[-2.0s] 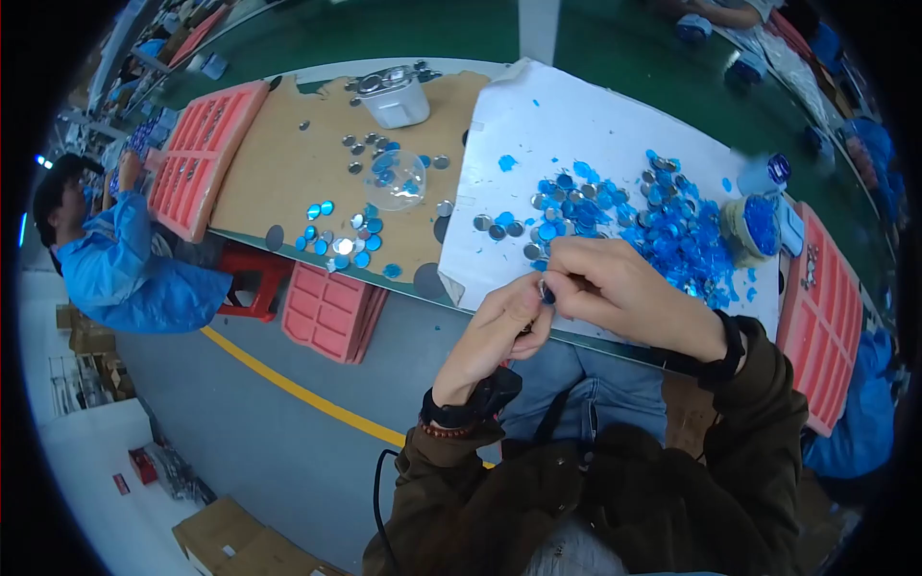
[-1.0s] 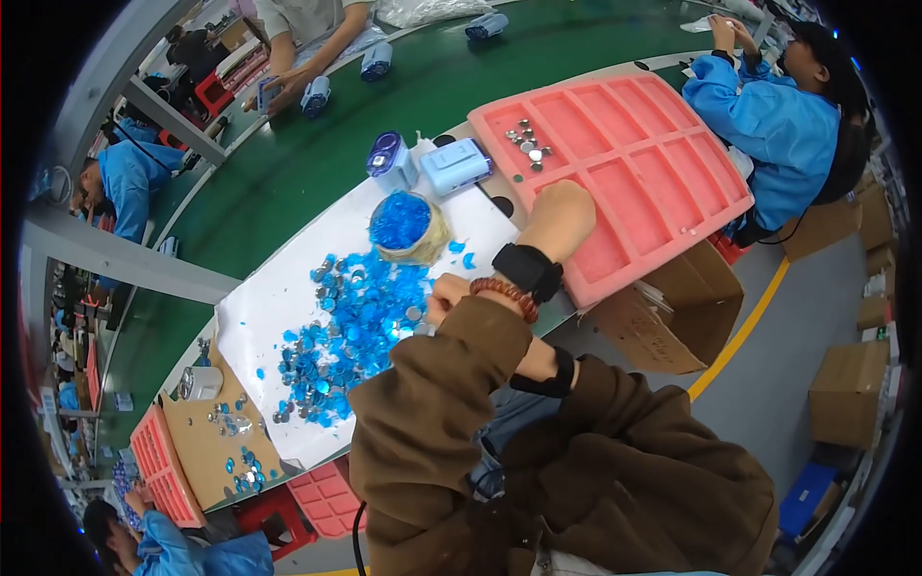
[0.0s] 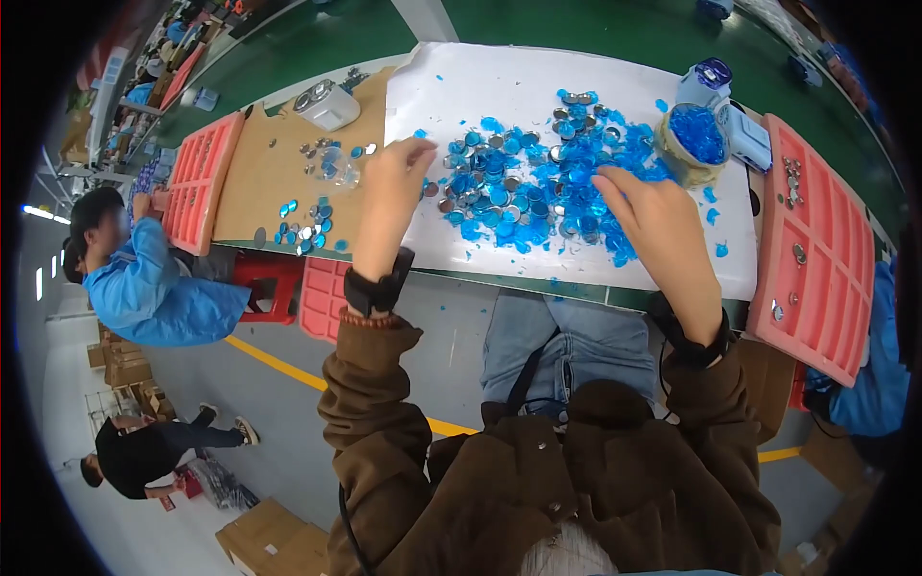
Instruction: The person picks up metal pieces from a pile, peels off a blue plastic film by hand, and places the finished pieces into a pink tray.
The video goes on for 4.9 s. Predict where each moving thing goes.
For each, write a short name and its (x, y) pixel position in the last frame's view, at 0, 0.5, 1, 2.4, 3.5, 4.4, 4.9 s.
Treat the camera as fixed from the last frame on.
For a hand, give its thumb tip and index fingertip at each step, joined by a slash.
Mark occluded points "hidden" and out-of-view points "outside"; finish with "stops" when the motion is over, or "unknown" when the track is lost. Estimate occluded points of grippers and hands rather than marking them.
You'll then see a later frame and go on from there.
metal disc with blue film: hidden (471, 139) (514, 159) (501, 179) (530, 220) (528, 271) (465, 245)
left hand: (424, 155)/(426, 146) (467, 136)/(462, 126) (495, 171)/(498, 158) (487, 165)/(498, 183) (532, 232)/(524, 252) (527, 277)/(527, 292) (445, 234)/(457, 271)
right hand: (613, 195)/(616, 187) (541, 159)/(545, 155) (527, 157)/(530, 186) (517, 185)/(521, 210) (552, 243)/(567, 235) (548, 279)/(577, 271) (607, 190)/(625, 193)

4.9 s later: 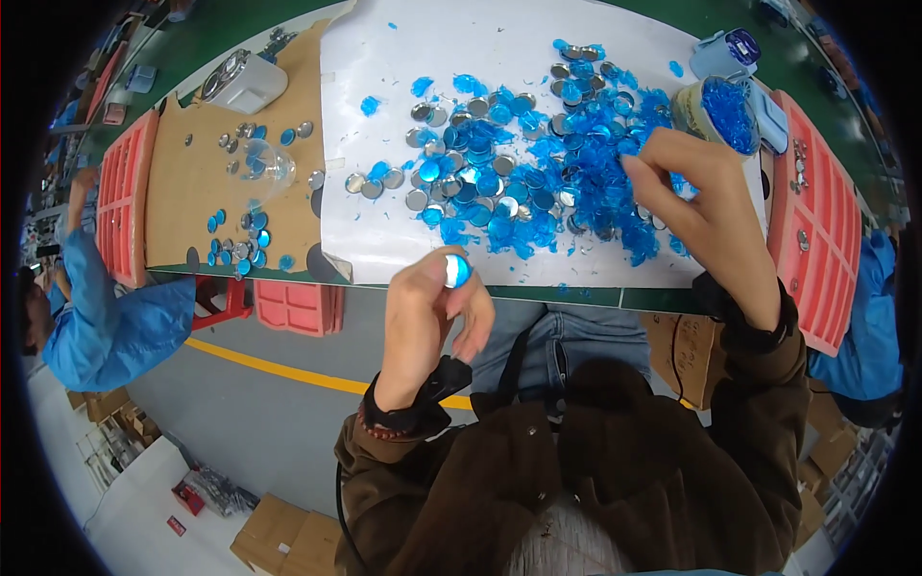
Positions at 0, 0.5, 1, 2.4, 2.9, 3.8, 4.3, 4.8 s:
metal disc with blue film: (455, 271) (330, 211) (454, 236) (499, 194) (515, 230) (373, 199) stops
metal disc with blue film: hidden hidden hidden hidden hidden (473, 194) (486, 184) (495, 207)
left hand: (428, 262)/(449, 307) (312, 213)/(364, 179) (441, 239)/(450, 266) (492, 206)/(489, 203) (498, 224)/(496, 216) (467, 206)/(449, 207) (470, 182)/(484, 213) (475, 196)/(491, 231)
right hand: (638, 188)/(661, 194) (621, 179)/(598, 134) (487, 266)/(480, 239) (515, 202)/(520, 194) (527, 216)/(526, 221) (498, 183)/(489, 165) (502, 201)/(503, 183) (510, 213)/(514, 223)

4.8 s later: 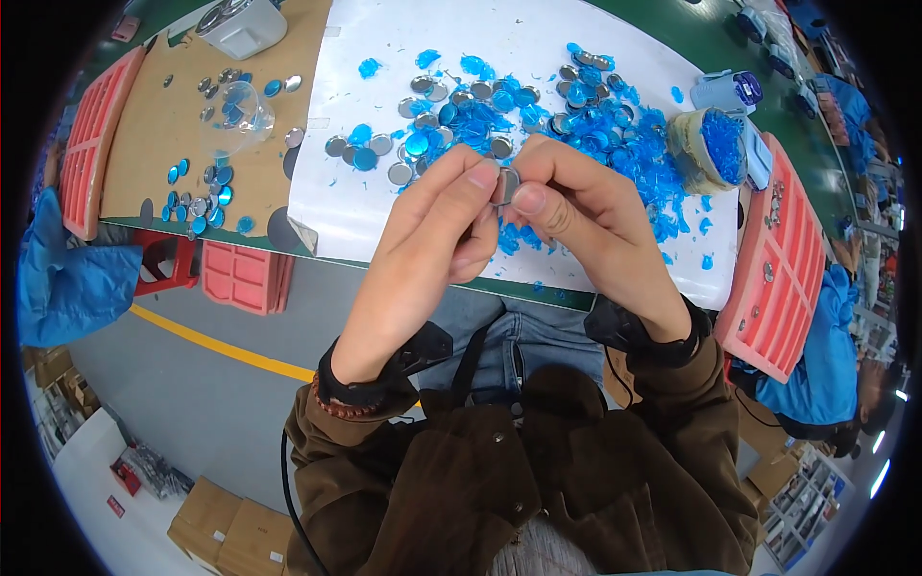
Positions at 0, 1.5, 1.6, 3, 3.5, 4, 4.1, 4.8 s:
metal disc with blue film: (504, 186) (475, 190) (472, 187) (469, 192) (471, 228) (476, 212) (471, 212) (458, 209)
left hand: (486, 170)/(494, 210) (461, 168)/(457, 215) (458, 167)/(454, 215) (447, 180)/(459, 229) (453, 203)/(441, 249) (459, 198)/(447, 241) (457, 197)/(443, 245) (437, 185)/(460, 241)
right hand: (523, 194)/(518, 206) (538, 183)/(533, 197) (538, 183)/(532, 197) (492, 198)/(486, 232) (503, 221)/(525, 224) (505, 217)/(526, 219) (504, 224)/(521, 233) (483, 222)/(484, 215)

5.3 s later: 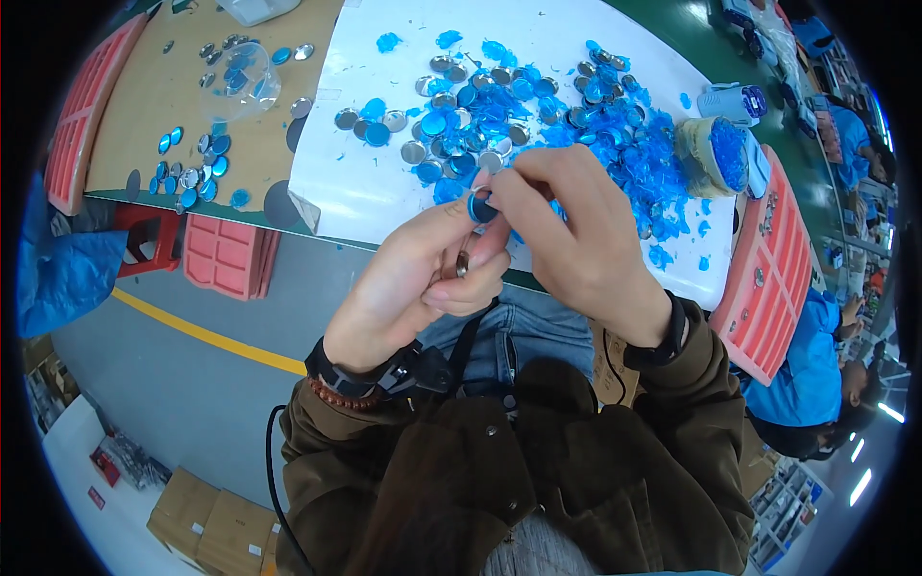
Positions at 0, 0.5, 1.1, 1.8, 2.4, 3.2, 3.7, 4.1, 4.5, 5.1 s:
metal disc with blue film: (481, 206) (499, 216) (392, 162) hidden hidden hidden hidden hidden hidden hidden
metal disc with blue film: hidden hidden hidden (489, 140) (523, 177) (542, 180) (355, 144) stops
metal disc with blue film: hidden hidden hidden hidden hidden hidden (492, 157) (506, 150) (503, 173) (520, 187)
left hand: (463, 177)/(482, 252) (493, 201)/(503, 241) (378, 132)/(407, 140) (451, 128)/(471, 156) (485, 162)/(495, 178) (498, 155)/(522, 193) (415, 127)/(395, 154) (498, 165)/(477, 171) (493, 167)/(504, 181) (488, 157)/(517, 206)
right hand: (506, 209)/(499, 181) (527, 253)/(516, 232) (547, 133)/(545, 113) (510, 155)/(507, 168) (549, 164)/(526, 183) (565, 179)/(540, 188) (499, 169)/(504, 153) (506, 165)/(521, 147) (544, 165)/(524, 171) (557, 174)/(535, 201)

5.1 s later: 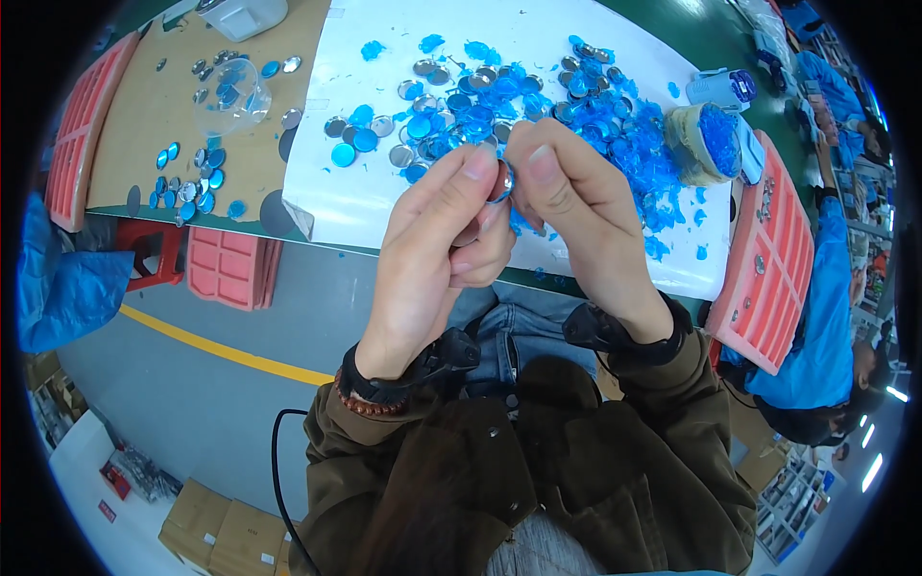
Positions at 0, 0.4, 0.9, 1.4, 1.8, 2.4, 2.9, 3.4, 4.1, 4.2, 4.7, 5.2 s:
metal disc with blue film: (500, 181) (495, 174) (504, 176) (500, 183) (507, 190) (475, 192) (483, 194) (446, 210) (477, 209) (476, 210) (473, 226) (473, 204)
left hand: (467, 155)/(500, 201) (459, 150)/(490, 201) (473, 149)/(493, 193) (474, 156)/(484, 207) (481, 161)/(506, 205) (450, 164)/(447, 230) (456, 166)/(449, 223) (438, 187)/(408, 243) (449, 177)/(464, 238) (451, 179)/(465, 238) (452, 194)/(456, 256) (456, 178)/(437, 244)
right hand: (533, 166)/(516, 195) (534, 166)/(510, 189) (525, 181)/(527, 198) (534, 186)/(522, 214) (533, 195)/(532, 225) (509, 196)/(511, 222) (500, 198)/(519, 222) (522, 180)/(540, 182) (509, 196)/(501, 244) (507, 198)/(503, 246) (497, 211)/(521, 232) (506, 223)/(509, 211)

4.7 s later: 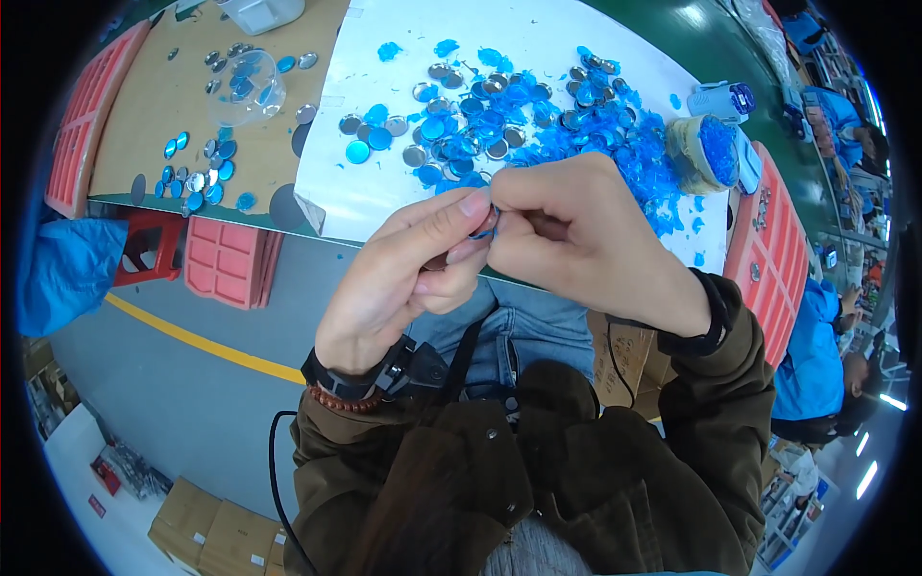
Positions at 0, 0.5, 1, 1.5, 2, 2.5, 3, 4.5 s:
metal disc with blue film: (487, 223) (487, 203) (506, 208) (486, 219) (495, 221) (507, 193) (511, 201) hidden
left hand: (468, 192)/(470, 252) (472, 177)/(453, 240) (486, 185)/(461, 241) (470, 178)/(460, 238) (484, 188)/(492, 234) (511, 210)/(501, 211) (514, 218)/(495, 216) (467, 159)/(471, 193)
right hand: (510, 210)/(531, 231) (519, 221)/(521, 211) (528, 214)/(524, 210) (530, 201)/(521, 225) (519, 214)/(530, 227) (541, 196)/(546, 225) (551, 205)/(545, 224) (512, 156)/(529, 144)

